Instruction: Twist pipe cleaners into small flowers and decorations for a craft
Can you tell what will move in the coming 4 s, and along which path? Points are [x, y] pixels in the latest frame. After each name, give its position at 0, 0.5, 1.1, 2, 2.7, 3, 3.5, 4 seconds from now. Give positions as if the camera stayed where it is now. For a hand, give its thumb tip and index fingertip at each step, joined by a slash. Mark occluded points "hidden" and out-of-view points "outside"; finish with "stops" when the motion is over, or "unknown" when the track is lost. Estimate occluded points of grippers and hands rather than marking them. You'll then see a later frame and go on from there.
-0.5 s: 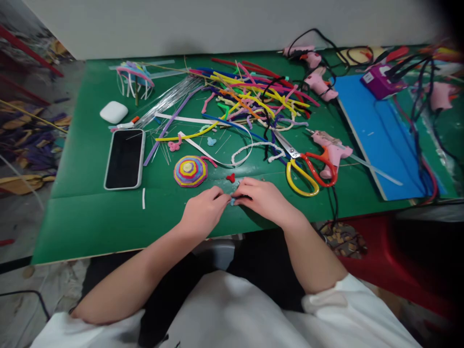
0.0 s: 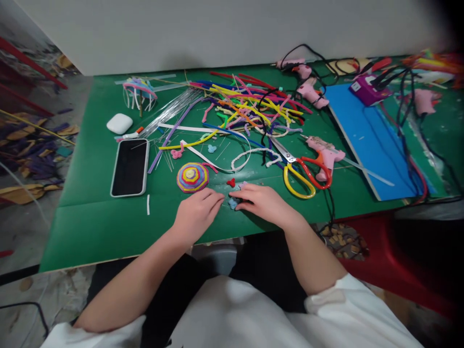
small light blue pipe cleaner flower: [233, 203] [221, 194] [204, 200] hidden [208, 197] [210, 198] [210, 201] [211, 196]
left hand: [221, 201]/[224, 198] [184, 187]/[187, 183] [201, 198]/[203, 197] [204, 198]/[205, 197] [203, 196]/[205, 188] [204, 199]/[208, 194] [202, 202]/[207, 199] [209, 205]/[208, 192]
right hand: [238, 206]/[230, 196] [224, 197]/[223, 194] [205, 201]/[203, 195] [209, 199]/[204, 198] [211, 200]/[212, 190] [211, 201]/[213, 191] [212, 203]/[213, 196] [213, 200]/[216, 194]

